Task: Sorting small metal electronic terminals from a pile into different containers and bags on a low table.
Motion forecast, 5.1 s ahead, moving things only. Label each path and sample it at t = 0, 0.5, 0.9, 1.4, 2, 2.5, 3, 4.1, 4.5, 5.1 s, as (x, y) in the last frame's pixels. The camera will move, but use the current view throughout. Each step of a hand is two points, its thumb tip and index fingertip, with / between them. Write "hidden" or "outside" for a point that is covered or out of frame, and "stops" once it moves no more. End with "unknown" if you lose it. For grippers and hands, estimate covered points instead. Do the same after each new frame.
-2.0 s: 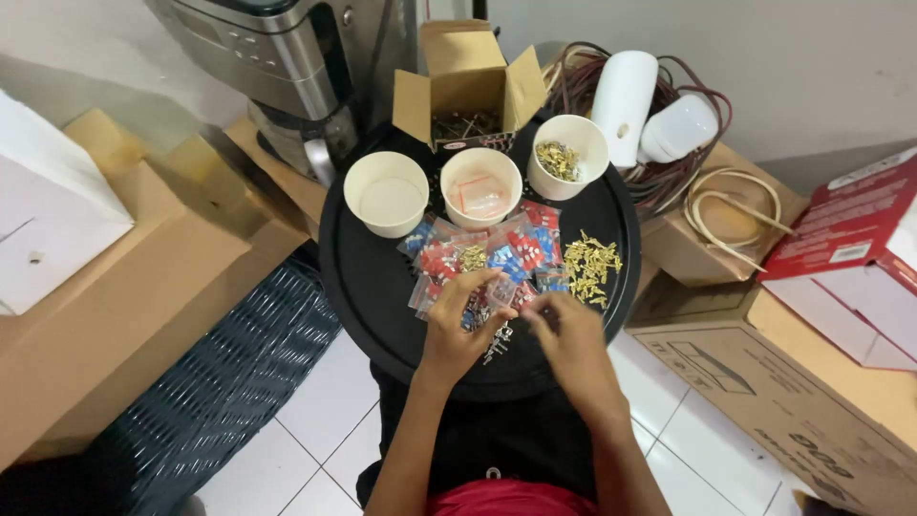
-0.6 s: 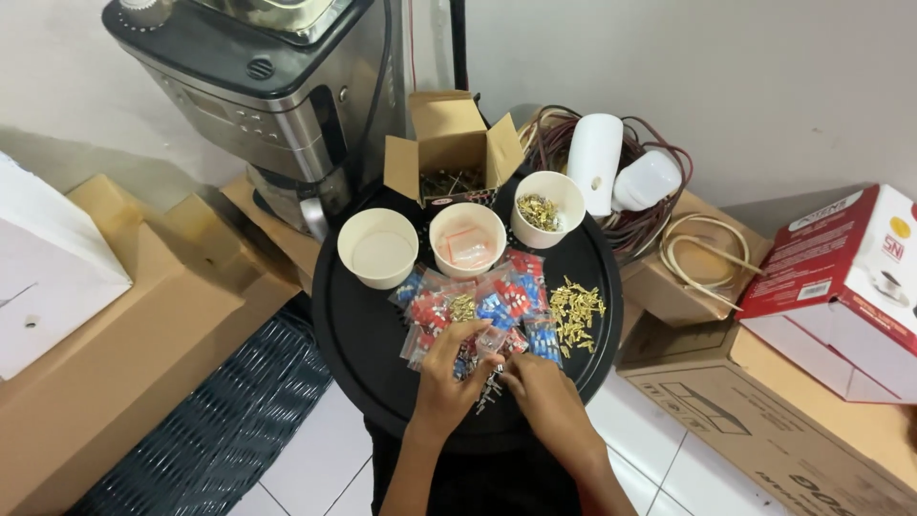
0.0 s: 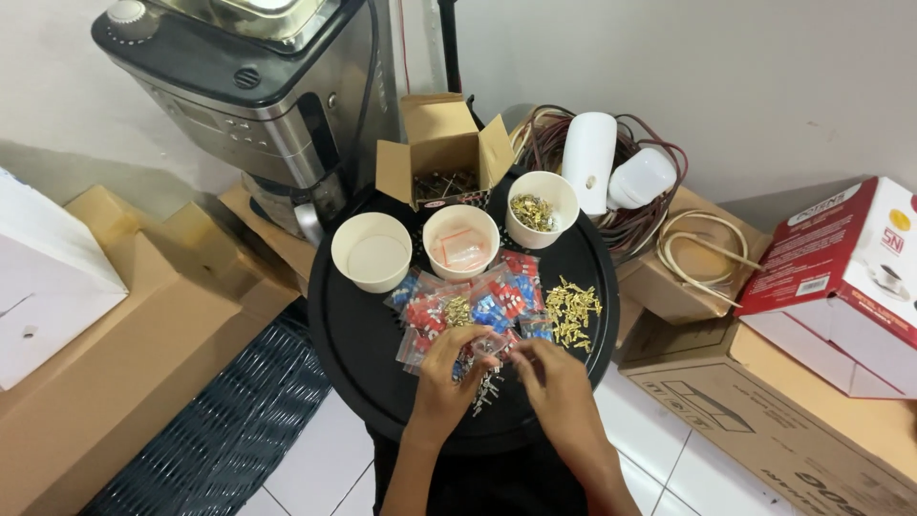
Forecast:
small clear zip bag: (490, 344) (481, 349) (476, 346) (474, 344) (479, 348) (469, 338) stops
left hand: (494, 361)/(490, 334) (486, 360)/(484, 334) (480, 363)/(480, 340) (495, 360)/(471, 319) (498, 363)/(480, 324) (490, 355)/(468, 318) stops
right hand: (510, 358)/(509, 353) (492, 354)/(489, 329) (488, 391)/(499, 374) (494, 380)/(496, 372) (488, 342)/(488, 340) (491, 397)/(490, 392) (491, 393)/(497, 389) (497, 368)/(488, 363) (496, 362)/(490, 359) (498, 362)/(481, 359)

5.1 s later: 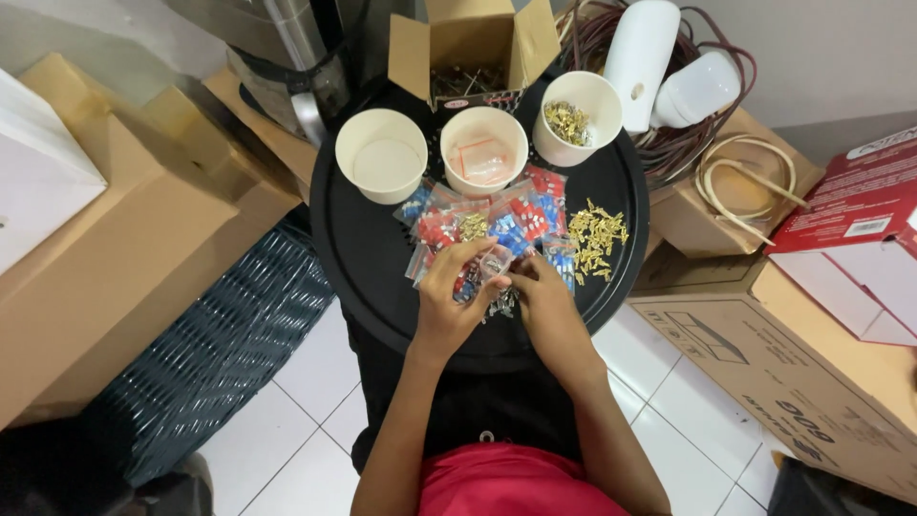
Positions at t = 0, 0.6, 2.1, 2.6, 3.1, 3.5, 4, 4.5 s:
right hand: (514, 288)/(496, 284) (495, 287)/(498, 282) (512, 301)/(515, 296) (524, 267)/(519, 258) (501, 287)/(503, 284) (494, 294)/(498, 283) (494, 294)/(497, 287) (539, 276)/(541, 272)

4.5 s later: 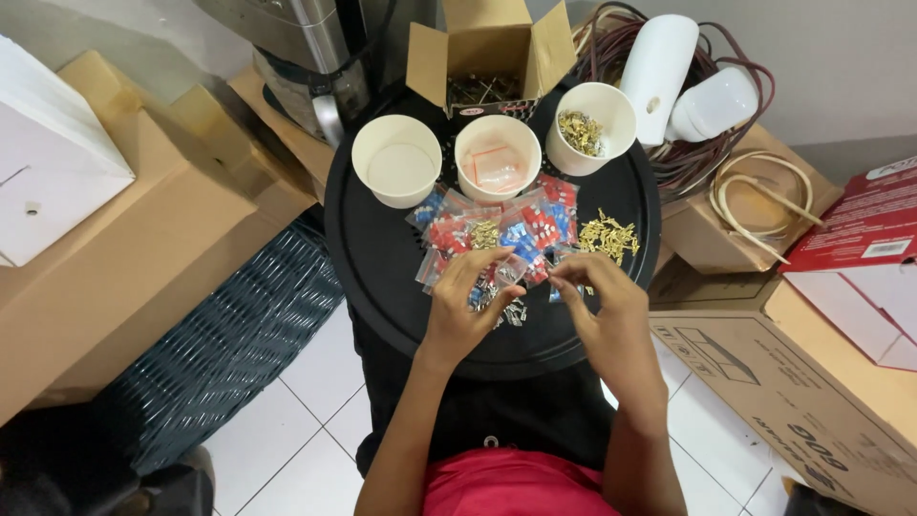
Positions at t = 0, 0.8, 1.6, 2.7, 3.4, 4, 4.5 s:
right hand: (549, 281)/(551, 277) (539, 266)/(526, 259) (522, 312)/(527, 307) (513, 310)/(512, 297) (542, 279)/(545, 274) (544, 259)/(543, 252) (540, 257)/(531, 243)

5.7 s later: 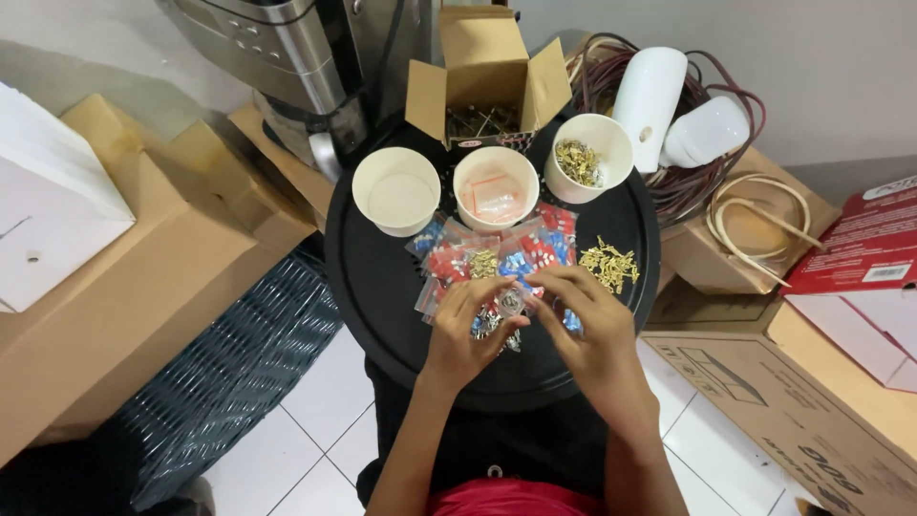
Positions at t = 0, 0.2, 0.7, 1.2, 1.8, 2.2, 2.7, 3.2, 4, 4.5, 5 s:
right hand: (529, 299)/(521, 280) (518, 320)/(518, 308) (518, 335)/(520, 329) (537, 294)/(534, 283) (513, 342)/(519, 336) (529, 300)/(529, 294) (502, 343)/(503, 321) (528, 306)/(528, 297) (510, 342)/(515, 327) (537, 312)/(538, 308) (514, 323)/(509, 313)

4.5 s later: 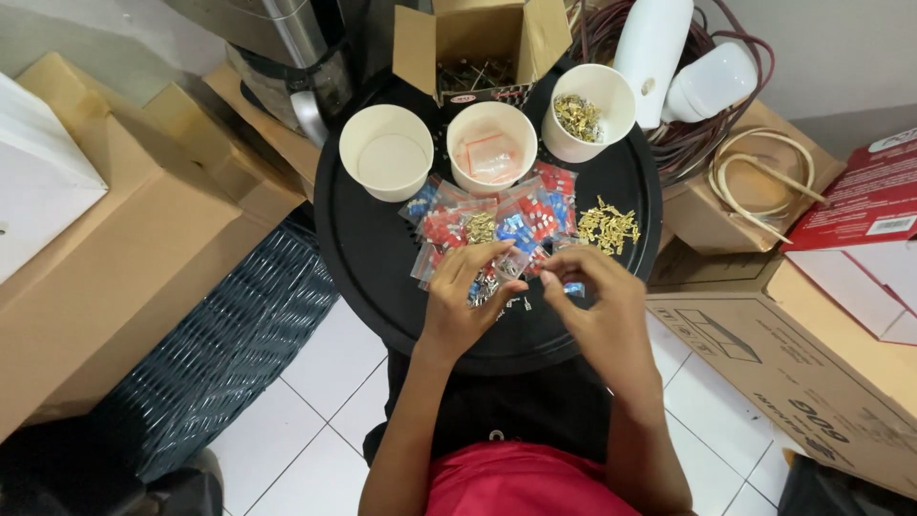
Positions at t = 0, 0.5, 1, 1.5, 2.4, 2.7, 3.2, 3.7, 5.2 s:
right hand: (542, 275)/(543, 270) (517, 288)/(512, 278) (501, 286)/(506, 282) (502, 289)/(510, 279) (538, 263)/(537, 258) (531, 276)/(529, 270) (514, 305)/(520, 296) (538, 270)/(543, 265) (521, 269)/(518, 261)

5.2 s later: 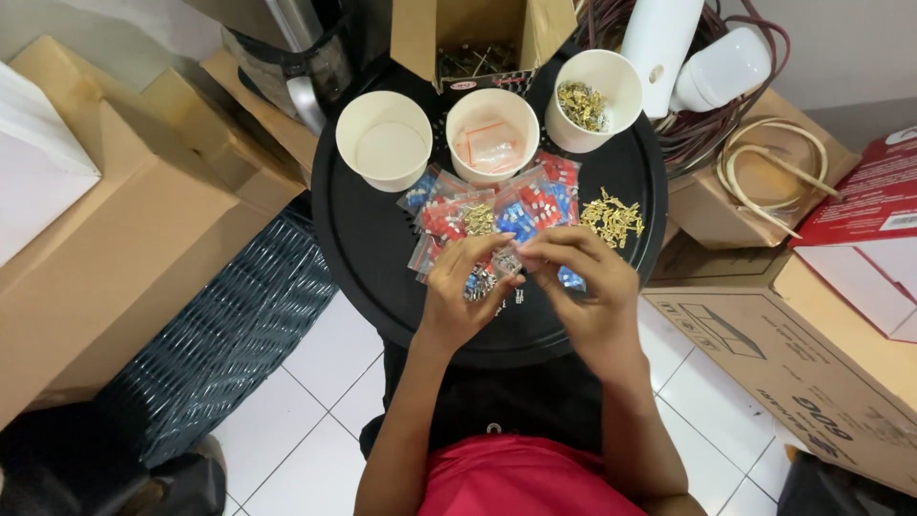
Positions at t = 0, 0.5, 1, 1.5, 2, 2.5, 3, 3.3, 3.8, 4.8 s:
small clear zip bag: (506, 259) (505, 264) (511, 250) (492, 246) (495, 257) (507, 262) (514, 272) (495, 250) (492, 245) (498, 253)
left hand: (524, 275)/(512, 240) (526, 277)/(513, 247) (514, 261)/(505, 234) (493, 258)/(493, 219) (514, 270)/(511, 232) (529, 281)/(511, 240) (532, 289)/(517, 248) (515, 268)/(498, 230) (513, 260)/(497, 227) (519, 267)/(502, 234)
right hand: (521, 262)/(518, 254) (524, 266)/(510, 269) (517, 275)/(515, 236) (524, 325)/(516, 277) (505, 312)/(503, 297) (552, 286)/(543, 277) (527, 267)/(516, 258) (531, 270)/(519, 266) (512, 289)/(509, 281) (536, 260)/(528, 253)

